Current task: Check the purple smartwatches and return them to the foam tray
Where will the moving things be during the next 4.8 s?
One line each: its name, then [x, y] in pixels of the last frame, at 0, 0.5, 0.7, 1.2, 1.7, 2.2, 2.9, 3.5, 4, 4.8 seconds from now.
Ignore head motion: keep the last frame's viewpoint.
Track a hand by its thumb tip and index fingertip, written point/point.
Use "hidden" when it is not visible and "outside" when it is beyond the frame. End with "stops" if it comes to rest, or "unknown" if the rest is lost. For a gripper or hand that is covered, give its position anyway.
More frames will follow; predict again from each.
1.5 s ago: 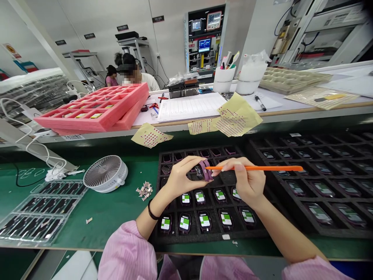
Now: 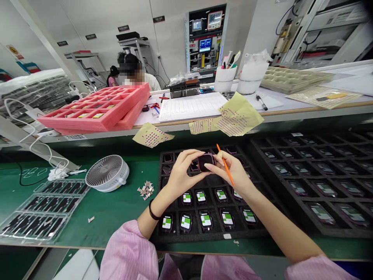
orange stick tool: [226, 165] [227, 163] [222, 166] [249, 167] [246, 170] hidden hidden [218, 146] hidden hidden
purple smartwatch: [195, 165] [194, 155] [198, 169] [197, 178] stops
purple smartwatch: [206, 163] [210, 162] [214, 171] [214, 179] stops
purple smartwatch: hidden [167, 202] [167, 202] [166, 202] [165, 201] [179, 176] [190, 161] stops
purple smartwatch: hidden hidden [247, 176] [244, 173] [242, 171] [242, 159] [216, 167] [208, 154] [207, 159] [205, 162]
left hand: [210, 172]/[206, 154] [199, 165]/[193, 150] [200, 176]/[200, 163] [172, 194]/[174, 191] [159, 207]/[168, 197] [181, 185]/[179, 168] [196, 170]/[190, 155] [199, 169]/[194, 152] [195, 158]/[197, 155] [197, 161]/[197, 156]
right hand: [207, 164]/[223, 166] [211, 160]/[224, 165] [206, 167]/[220, 170] [240, 167]/[242, 169] [242, 167]/[240, 168] [238, 153]/[234, 155] [213, 162]/[211, 162] [204, 163]/[206, 150] [207, 157]/[207, 153] [207, 158]/[205, 155]

